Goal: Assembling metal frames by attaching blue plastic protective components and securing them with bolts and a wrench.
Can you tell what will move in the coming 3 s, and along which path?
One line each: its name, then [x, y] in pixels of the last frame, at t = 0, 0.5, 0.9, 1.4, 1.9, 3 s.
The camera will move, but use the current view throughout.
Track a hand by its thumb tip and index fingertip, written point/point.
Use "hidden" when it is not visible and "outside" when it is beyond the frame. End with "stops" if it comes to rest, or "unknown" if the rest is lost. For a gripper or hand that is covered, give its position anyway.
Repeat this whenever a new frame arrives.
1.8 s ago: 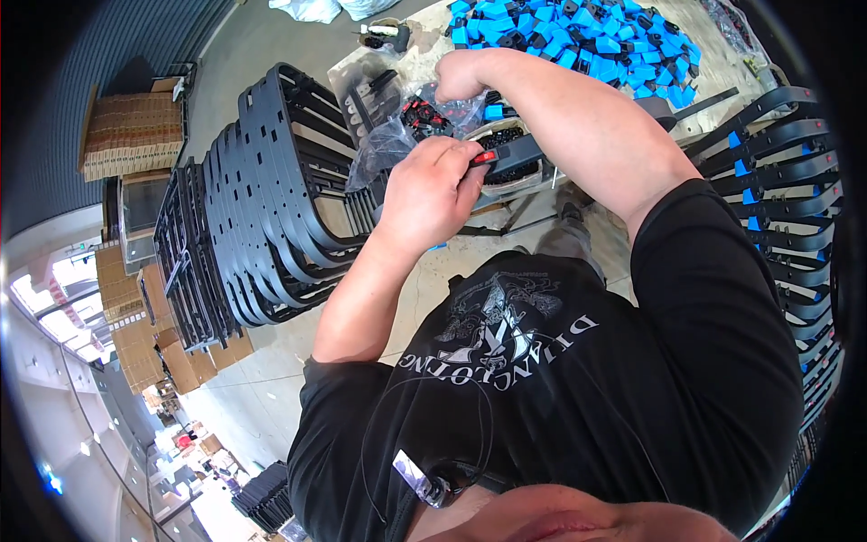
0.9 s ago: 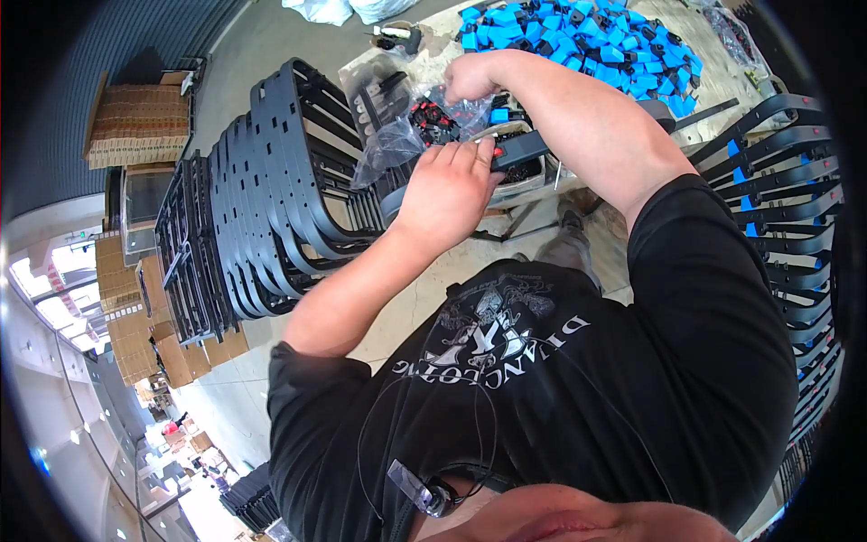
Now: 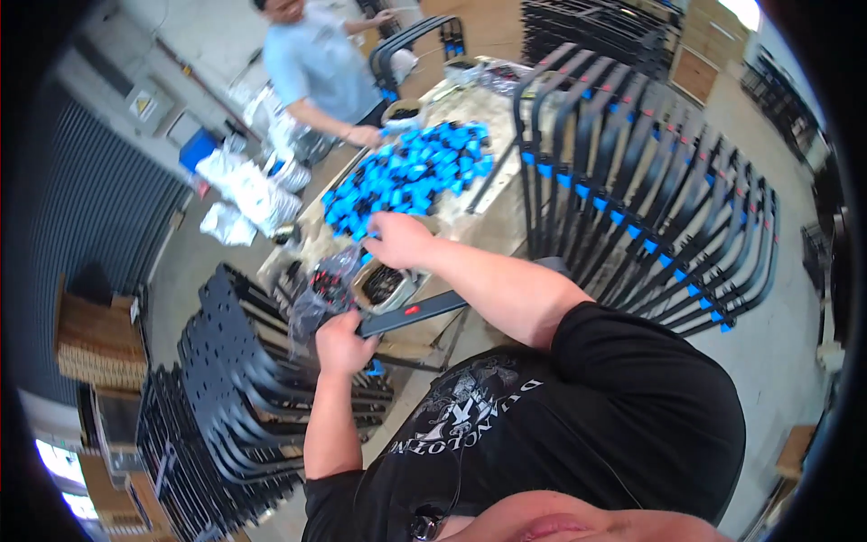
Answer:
black metal frame with red button and blue fittings: [440, 304] [565, 322] [614, 348] [714, 442] [781, 462] [783, 287]
left hand: [375, 333]/[362, 326] [458, 357]/[450, 349] [498, 344]/[490, 353] [632, 373]/[626, 377] [772, 394]/[773, 393] [757, 340]/[760, 341]
right hand: [369, 244]/[374, 232] [639, 289]/[630, 299] [692, 327]/[682, 337] [769, 464]/[753, 472] unknown

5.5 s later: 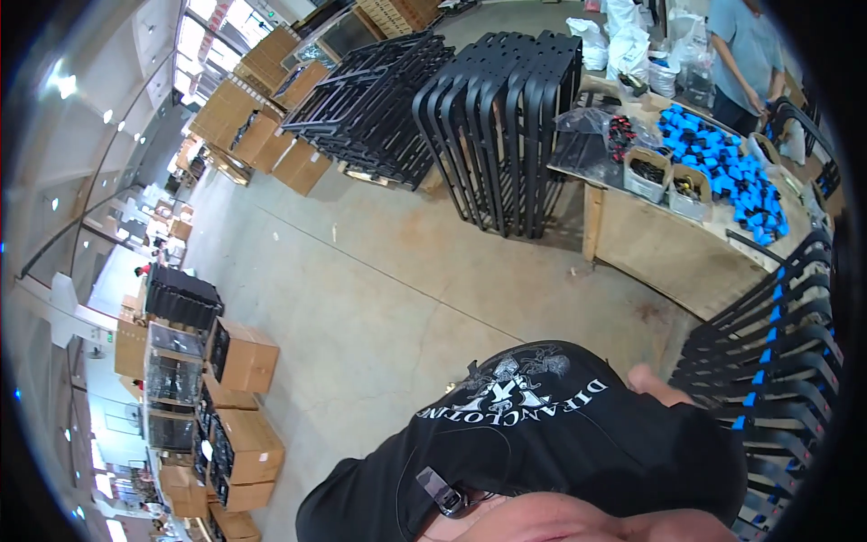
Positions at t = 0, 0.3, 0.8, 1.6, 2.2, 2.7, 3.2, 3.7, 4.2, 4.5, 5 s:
black U-shaped metal frame with empty slot: hidden hidden [473, 75] [418, 128] [457, 217] [564, 206] [673, 205] [686, 179] [677, 175] [672, 175] [678, 163]
left hand: [439, 395]/[436, 392] [461, 319]/[463, 321] [454, 103]/[452, 94] [427, 181]/[428, 174] [361, 206]/[351, 203] [438, 170]/[446, 181] [589, 138]/[586, 152] [601, 112]/[600, 127] [591, 114]/[594, 125] [577, 113]/[585, 122] [604, 123]/[595, 109]
right hand: [626, 382]/[632, 383] [616, 307]/[618, 310] [628, 390]/[631, 391] [616, 285]/[618, 289] [523, 211]/[529, 205] [666, 200]/[666, 185] [746, 237]/[752, 234] [752, 202]/[756, 198] [705, 217]/[709, 218] [692, 199]/[695, 198] [684, 186]/[686, 188]

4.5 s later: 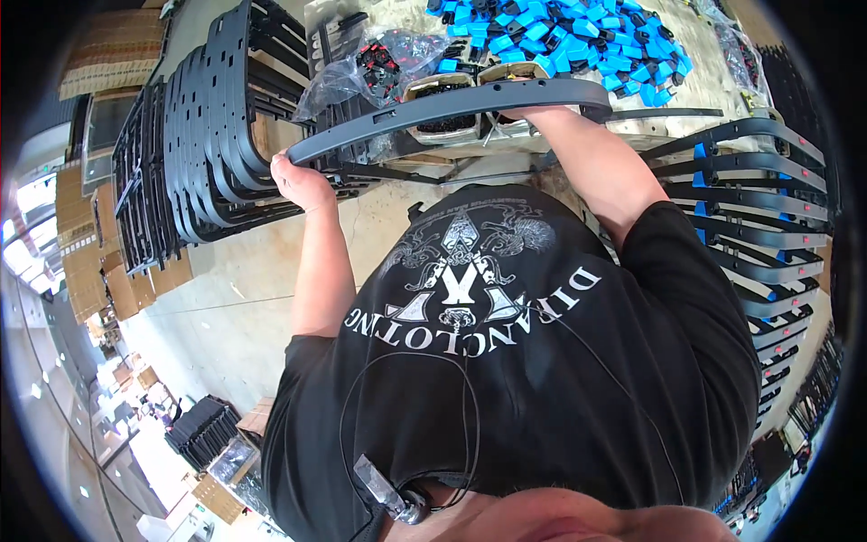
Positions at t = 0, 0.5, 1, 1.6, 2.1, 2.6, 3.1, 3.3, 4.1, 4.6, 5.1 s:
small black bolts and nuts: hidden hidden hidden hidden hidden hidden [536, 161] [559, 186] [538, 171] [533, 161] hidden
left hand: [274, 159]/[293, 151] [305, 176]/[280, 172] [369, 188]/[365, 189] [372, 186]/[373, 189] [387, 186]/[390, 189] [386, 191]/[389, 193] [455, 114]/[449, 102] [468, 120]/[467, 105] [452, 100]/[451, 98] [490, 145]/[483, 131] [448, 165]/[443, 164]
right hand: [494, 97]/[496, 86] [472, 101]/[476, 97] [523, 112]/[525, 108] [505, 105]/[508, 99] [491, 99]/[491, 95] [493, 90]/[493, 88] [531, 145]/[530, 153] [558, 168]/[555, 175] [536, 158]/[533, 165] [531, 146]/[525, 154] [615, 89]/[630, 105]

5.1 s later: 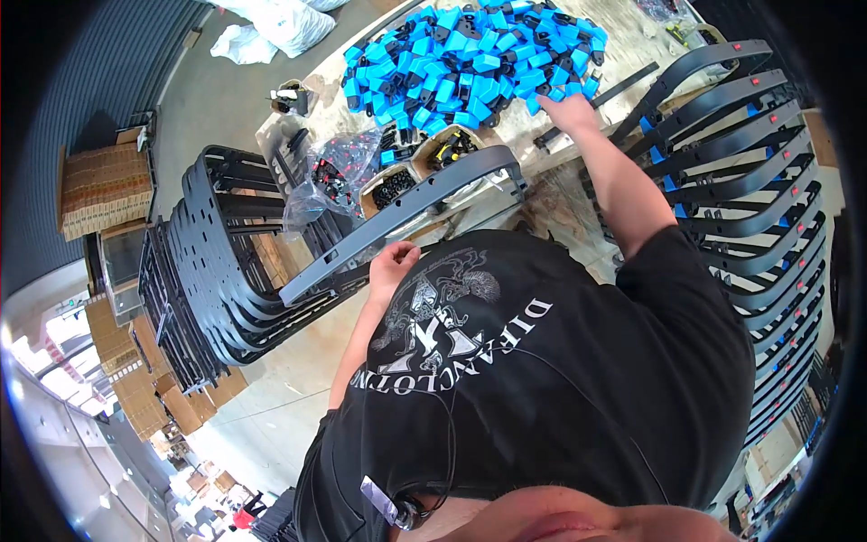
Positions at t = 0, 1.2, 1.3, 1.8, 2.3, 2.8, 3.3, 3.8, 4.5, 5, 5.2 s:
blue and black plastic fitting: hidden [515, 187] [513, 190] [520, 257] [524, 233] [510, 222] [514, 219] [523, 215] [525, 199] [525, 194] [521, 191]
blue and black plastic fitting: hidden [499, 208] [499, 209] [488, 247] [504, 249] [511, 262] [510, 257] [518, 251] [524, 237] stops
small black bolts and nuts: hidden [539, 221] [537, 228] [541, 224] [545, 221] [549, 218] [550, 201] [553, 199] [543, 183] [545, 188] [546, 191]
left hand: [417, 251]/[413, 251] [513, 224]/[512, 198] [523, 219]/[518, 192] [503, 251]/[500, 233] [502, 218]/[490, 202] [523, 220]/[518, 207] [524, 218]/[522, 206] [534, 213]/[533, 208] [535, 201]/[532, 193] stops
right hand: [541, 104]/[564, 110] [520, 244]/[535, 212] [508, 255]/[528, 222] [515, 242]/[517, 264] [519, 229]/[518, 221] [536, 201]/[524, 211] [541, 181]/[541, 198] [543, 178]/[539, 182] [533, 170]/[523, 172] [524, 172]/[525, 183] [531, 191]/[539, 183]

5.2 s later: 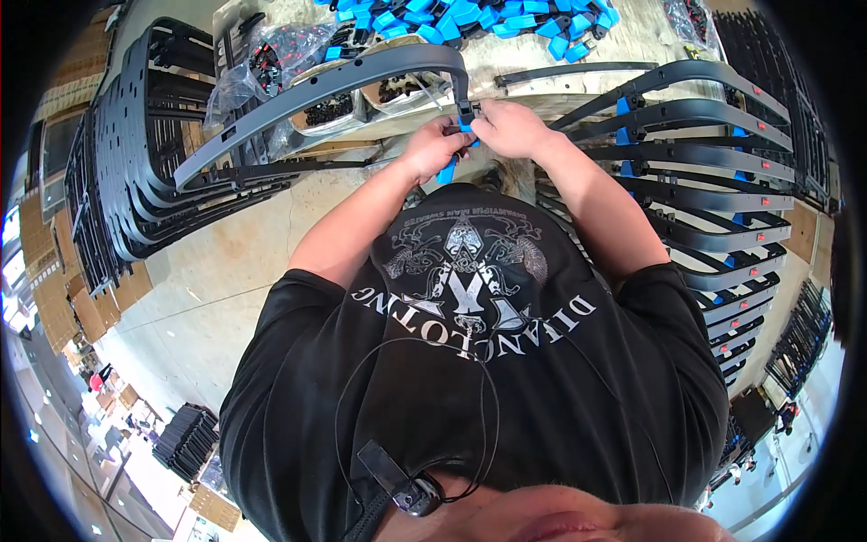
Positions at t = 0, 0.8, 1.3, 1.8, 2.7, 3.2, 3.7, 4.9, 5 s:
blue and black plastic fitting: [446, 171] hidden hidden [437, 153] [421, 155] [427, 162] [428, 159] [325, 193] [298, 206]
small black bolts and nuts: [493, 127] [493, 137] [476, 138] hidden hidden hidden hidden hidden hidden
left hand: [473, 136]/[475, 130] [466, 149]/[460, 131] [470, 161]/[469, 146] [453, 112]/[455, 116] [457, 110]/[455, 121] [448, 106]/[449, 120] [452, 104]/[457, 121] [284, 160]/[296, 172] [264, 173]/[276, 182]
right hand: [477, 124]/[488, 120] [506, 95]/[474, 121] [486, 102]/[473, 118] [471, 114]/[483, 111] [471, 114]/[482, 110] [470, 111]/[482, 110] [471, 112]/[482, 109] [334, 211]/[343, 192] [309, 227]/[322, 206]

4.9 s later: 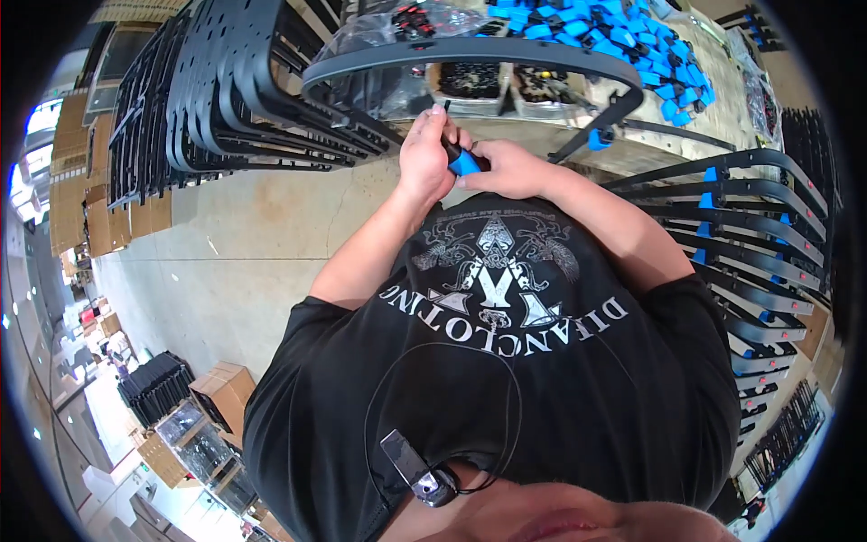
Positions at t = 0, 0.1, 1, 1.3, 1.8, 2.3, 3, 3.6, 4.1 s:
blue and black plastic fitting: [463, 161] [425, 164] [367, 144] [367, 143] [357, 135] [347, 126] [353, 130] [361, 127] [363, 127]
left hand: [435, 111]/[443, 129] [405, 116]/[413, 131] [344, 125]/[349, 130] [353, 121]/[356, 127] [355, 145]/[352, 127] [355, 153]/[352, 141] [345, 131]/[346, 130] [357, 128]/[353, 134] [356, 129]/[353, 134]
right hand: [463, 183]/[470, 169] [425, 191]/[439, 177] [360, 147]/[368, 140] [362, 146]/[369, 141] [387, 128]/[387, 134] [368, 143]/[367, 145] [374, 129]/[378, 126] [371, 119]/[374, 132] [378, 111]/[376, 141]

